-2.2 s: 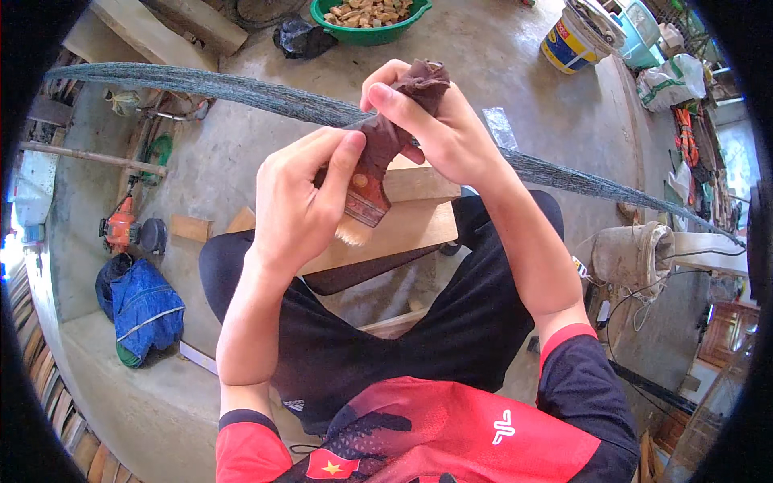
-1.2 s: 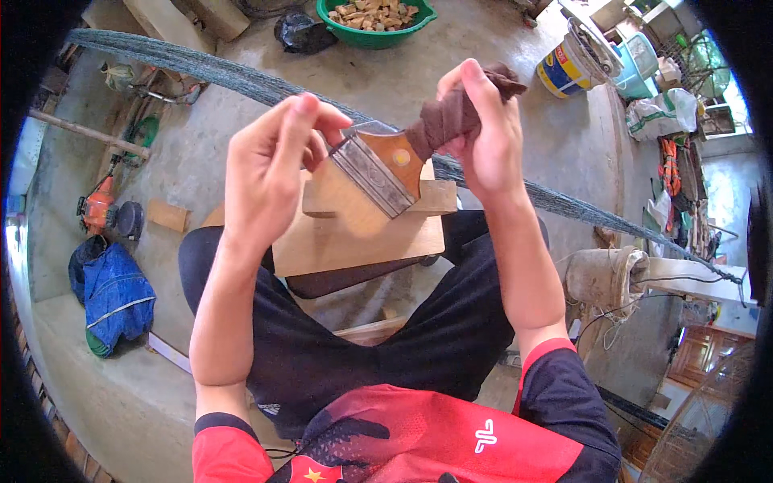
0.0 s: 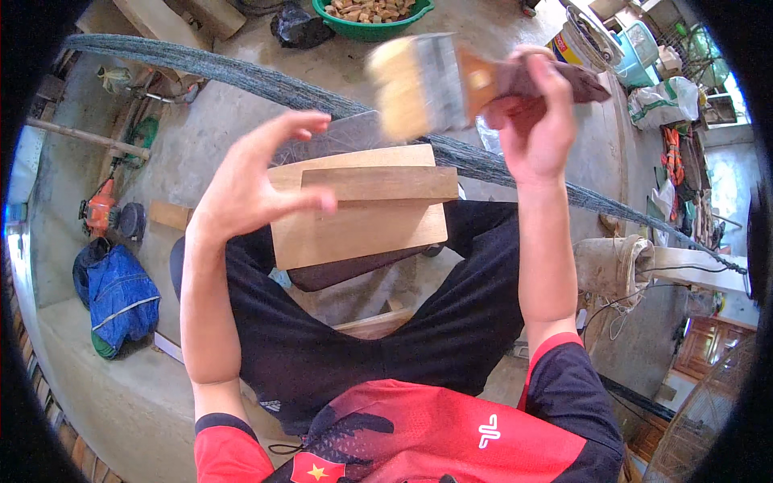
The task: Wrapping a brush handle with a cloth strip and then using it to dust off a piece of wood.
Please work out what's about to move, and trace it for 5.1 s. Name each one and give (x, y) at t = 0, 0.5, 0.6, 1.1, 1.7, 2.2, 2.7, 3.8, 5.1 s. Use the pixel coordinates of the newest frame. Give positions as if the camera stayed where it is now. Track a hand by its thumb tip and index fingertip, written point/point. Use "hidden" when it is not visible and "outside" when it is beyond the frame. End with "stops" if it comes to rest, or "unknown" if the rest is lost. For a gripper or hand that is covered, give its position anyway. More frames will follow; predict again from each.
paintbrush with cloth-wrapped handle: (481, 82) (428, 139) (410, 180) (362, 184) (349, 145) (421, 122) (334, 204) (344, 205) (330, 206)
cracked wooden block: (379, 185) (360, 193) (337, 194) (323, 184) (352, 187) (352, 180) (333, 175) (329, 179) (327, 172)
left hand: (328, 180)/(320, 117) (319, 205)/(312, 185) (316, 199)/(313, 183) (316, 209)/(293, 168) (317, 238)/(283, 161) (316, 233)/(289, 157) (318, 237)/(288, 161) stops
right hand: (541, 59)/(508, 50) (437, 161)/(430, 127) (417, 180)/(407, 161) (372, 194)/(369, 178) (355, 136)/(356, 140) (409, 111)/(417, 117) (347, 221)/(325, 198) (338, 218)/(344, 212) (328, 220)/(331, 215)

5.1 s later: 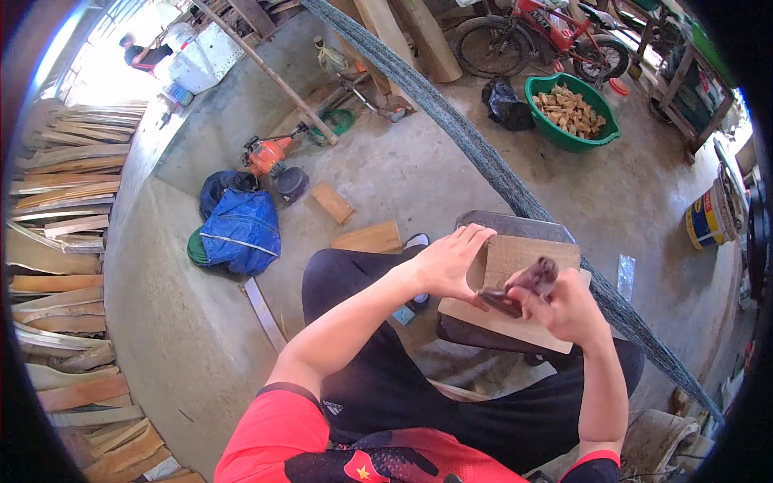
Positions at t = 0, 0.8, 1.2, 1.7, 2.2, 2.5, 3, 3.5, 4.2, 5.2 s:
paintbrush with cloth-wrapped handle: (519, 290) (530, 269) (536, 257) (540, 260) (538, 279) (555, 261) (579, 244) (572, 278) (605, 254) (551, 298)
cracked wooden block: (519, 261) (519, 257) (521, 275) (518, 278) (513, 264) (524, 276) (534, 276) stops
right hand: (514, 299)/(515, 296) (536, 271)/(536, 266) (544, 272)/(541, 246) (550, 262)/(551, 251) (538, 277)/(535, 275) (553, 271)/(549, 256) (575, 251)/(572, 234) (560, 287)/(560, 284) (594, 253)/(597, 248) (546, 310)/(545, 298)

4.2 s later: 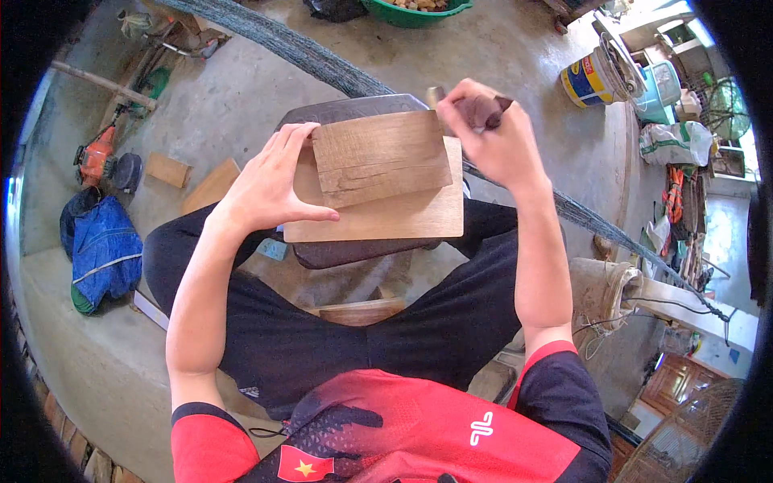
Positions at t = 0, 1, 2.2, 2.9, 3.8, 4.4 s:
paintbrush with cloth-wrapped handle: (469, 109) (407, 179) (496, 139) (494, 86) (468, 163) (467, 86)
cracked wooden block: (383, 157) (376, 155) (395, 113) (405, 136) (393, 104) (387, 140)
left hand: (332, 211)/(316, 123) (333, 210)/(321, 122) (413, 197)/(389, 45) (426, 210)/(390, 42) (407, 209)/(386, 49) (413, 206)/(372, 47)
right hand: (453, 111)/(455, 104) (407, 196)/(399, 182) (534, 136)/(499, 118) (512, 121)/(504, 81) (512, 180)/(487, 150) (495, 117)/(485, 91)

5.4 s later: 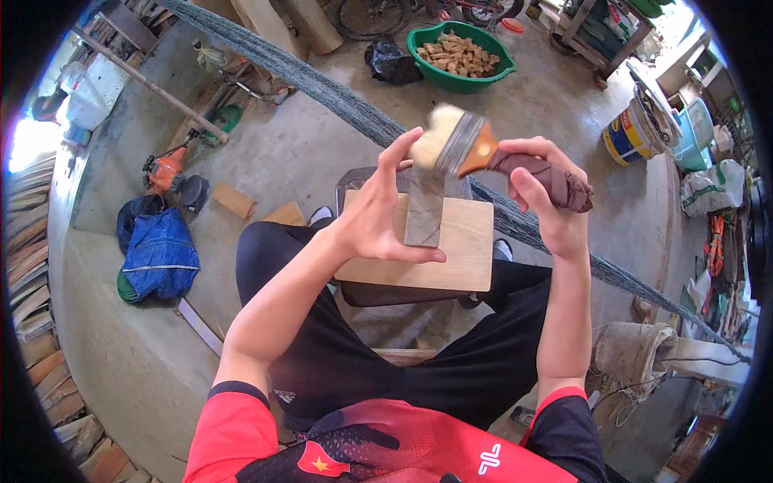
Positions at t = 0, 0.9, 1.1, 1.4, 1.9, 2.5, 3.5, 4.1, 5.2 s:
paintbrush with cloth-wrapped handle: (495, 157) (494, 158) (480, 202) (486, 210) (493, 172) (457, 220) (441, 184) (389, 242) (426, 216)
cracked wooden block: (424, 203) (424, 204) (425, 161) (428, 165) (414, 211) (390, 198) (378, 199) (394, 196) (412, 228)
left hand: (437, 259)/(413, 128) (440, 262)/(416, 129) (430, 264)/(410, 134) (437, 263)/(411, 130) (428, 261)/(402, 122) (380, 252)/(366, 129) (358, 241)/(342, 134) (370, 254)/(361, 164) (372, 265)/(366, 181)
right hand: (515, 182)/(502, 166) (513, 173)/(509, 161) (497, 208)/(489, 188) (499, 212)/(494, 197) (513, 171)/(503, 157) (451, 222)/(455, 219) (436, 183)/(443, 178) (410, 261)/(387, 238) (439, 227)/(421, 210)

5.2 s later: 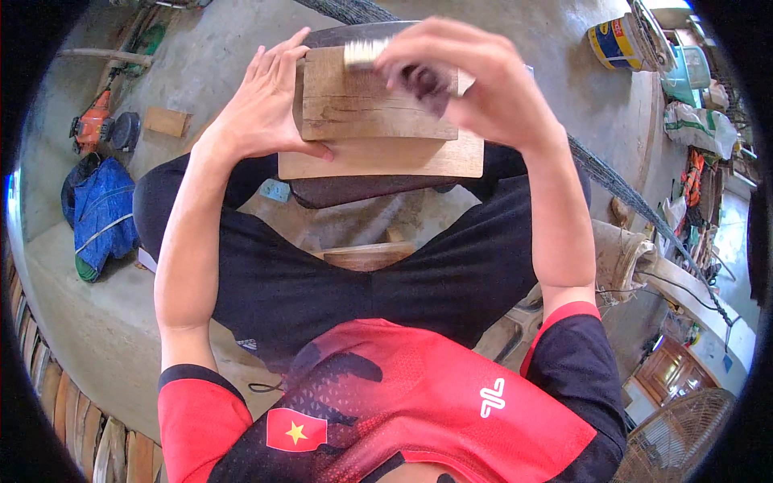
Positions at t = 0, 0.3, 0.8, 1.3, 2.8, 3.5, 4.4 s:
paintbrush with cloth-wrapped handle: (399, 70) (403, 89) (414, 105) (442, 81) (394, 46) (353, 73) (336, 113)
cracked wooden block: (374, 97) (362, 86) (373, 93) (379, 93) (366, 95) (354, 101) (370, 79)
left hand: (325, 150)/(307, 44) (330, 145)/(321, 29) (328, 139)/(335, 37) (324, 140)/(332, 35) (316, 149)/(322, 31) (308, 141)/(309, 42) (315, 146)/(308, 32)
right hand: (418, 86)/(392, 60) (401, 92)/(401, 72) (423, 131)/(407, 104) (455, 96)/(435, 67) (421, 69)/(386, 39) (381, 95)/(345, 74) (369, 130)/(328, 115)

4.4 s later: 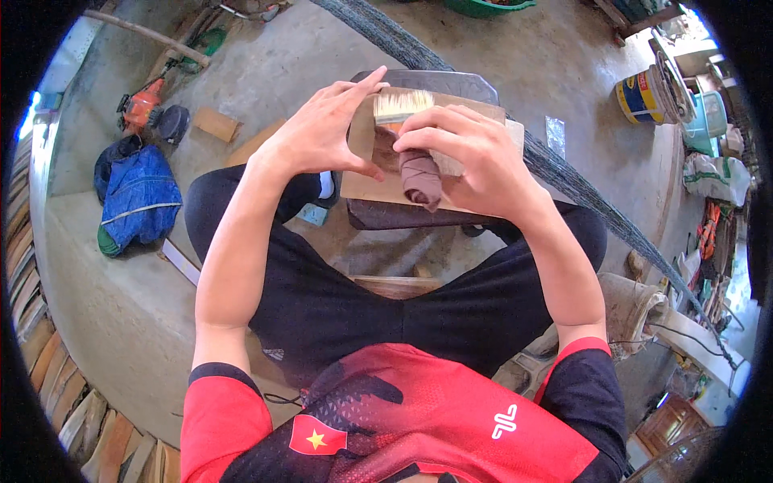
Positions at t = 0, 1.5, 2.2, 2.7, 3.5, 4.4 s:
paintbrush with cloth-wrapped handle: (411, 145) (488, 113) (503, 119) (497, 83) (493, 132) (522, 81)
left hand: (379, 172)/(387, 69) (400, 157)/(373, 19) (395, 162)/(370, 23) (394, 163)/(370, 25) unknown
right hand: (434, 164)/(406, 145) (492, 128)/(498, 110) (503, 135)/(498, 114) (505, 91)/(502, 73) (496, 136)/(486, 116) (544, 89)/(538, 75)

